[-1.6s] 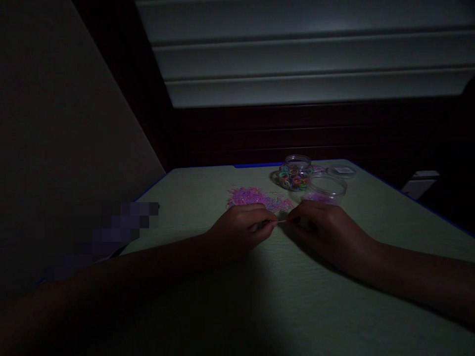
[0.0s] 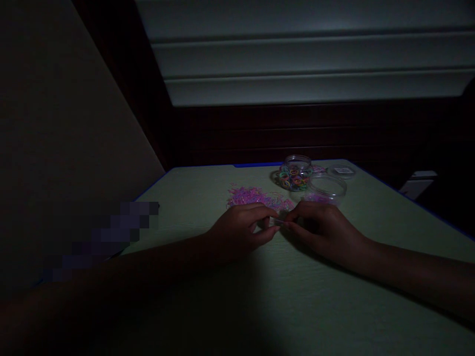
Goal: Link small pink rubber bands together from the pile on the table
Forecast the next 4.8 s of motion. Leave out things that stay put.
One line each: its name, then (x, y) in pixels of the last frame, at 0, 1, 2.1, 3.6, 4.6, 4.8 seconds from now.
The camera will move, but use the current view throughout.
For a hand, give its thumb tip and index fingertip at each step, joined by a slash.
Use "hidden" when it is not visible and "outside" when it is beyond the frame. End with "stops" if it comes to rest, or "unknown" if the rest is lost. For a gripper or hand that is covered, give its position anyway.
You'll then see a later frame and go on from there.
small pink rubber band: (281, 222) (280, 219) (340, 186) hidden hidden hidden
left hand: (275, 230)/(279, 220) (272, 221)/(273, 223) (271, 221)/(272, 225) (270, 223)/(270, 227) (268, 220)/(271, 223) (270, 218)/(273, 214)
right hand: (291, 226)/(286, 230) (295, 229)/(283, 220) (348, 189)/(341, 187) (284, 213)/(285, 215) (289, 215)/(287, 215) (290, 216)/(286, 212)

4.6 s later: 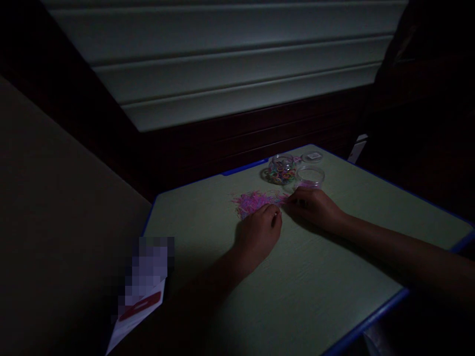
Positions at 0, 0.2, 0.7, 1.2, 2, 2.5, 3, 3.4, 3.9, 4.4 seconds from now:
left hand: (278, 215)/(280, 216) (280, 213)/(280, 209) (281, 213)/(283, 208) (280, 212)/(281, 213) (280, 212)/(281, 211) (282, 213)/(283, 207) (283, 213)/(284, 206) (282, 213)/(285, 206) (283, 213)/(283, 212) (282, 213)/(282, 213)

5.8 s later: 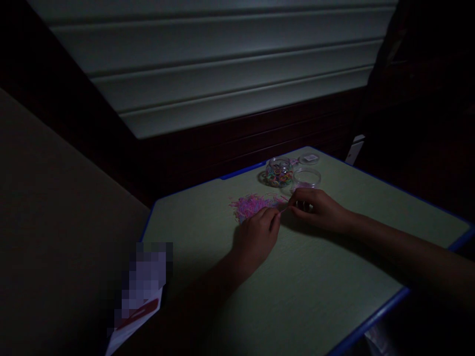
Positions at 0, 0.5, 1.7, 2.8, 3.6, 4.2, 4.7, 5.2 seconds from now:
small pink rubber band: (284, 209) (285, 209) (315, 176) hidden hidden hidden hidden hidden
right hand: (294, 211)/(292, 212) (296, 212)/(293, 211) (321, 178)/(317, 177) (298, 203)/(295, 203) (292, 207)/(288, 204) (290, 207)/(288, 206) (292, 207)/(294, 209) (297, 201)/(293, 201)

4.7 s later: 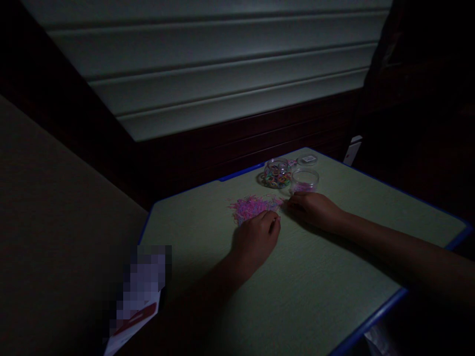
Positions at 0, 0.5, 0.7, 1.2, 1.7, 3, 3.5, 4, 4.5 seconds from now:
left hand: (277, 221)/(277, 222) (276, 220)/(277, 222) (276, 220)/(277, 222) (277, 220)/(278, 221) (279, 218)/(280, 209) (277, 220)/(279, 220) stops

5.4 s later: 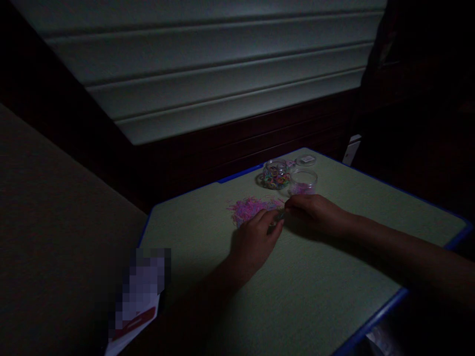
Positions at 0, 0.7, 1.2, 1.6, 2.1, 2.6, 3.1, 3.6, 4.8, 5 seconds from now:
small pink rubber band: (284, 211) (281, 210) (282, 210) (283, 212) (288, 203) (314, 173) (311, 181) (309, 180) hidden hidden
left hand: (280, 222)/(281, 214) (276, 221)/(277, 222) stops
right hand: (292, 212)/(285, 212) (290, 213)/(285, 211) (295, 214)/(287, 214) (295, 214)/(287, 213) (298, 207)/(291, 207) (321, 174)/(317, 172) (318, 180)/(316, 181) (316, 181)/(313, 181) (290, 206)/(291, 203) (290, 205)/(294, 206)

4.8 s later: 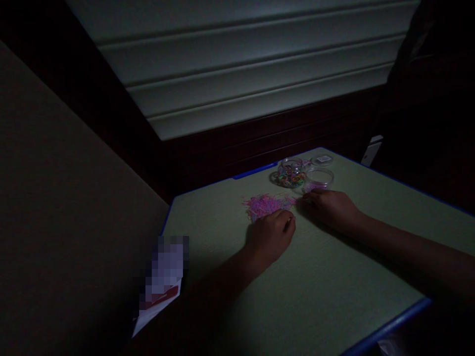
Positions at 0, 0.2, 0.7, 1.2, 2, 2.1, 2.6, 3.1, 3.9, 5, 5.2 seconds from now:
small pink rubber band: hidden hidden hidden hidden (303, 198) (302, 198) (304, 199) (301, 204) (298, 210) stops
left hand: (292, 220)/(293, 221) (292, 220)/(293, 221) (292, 220)/(294, 221) (291, 220)/(292, 222) (292, 220)/(293, 221) (291, 221)/(293, 221) (292, 220)/(293, 221) (292, 219)/(295, 211) (293, 218)/(295, 216) stops
right hand: (305, 203)/(306, 201) (306, 203)/(309, 205) (305, 202)/(309, 205) (303, 202)/(307, 206) (307, 202)/(310, 204) (308, 201)/(310, 204) (310, 202)/(308, 204) (310, 208)/(303, 208) (310, 213)/(303, 213) stops

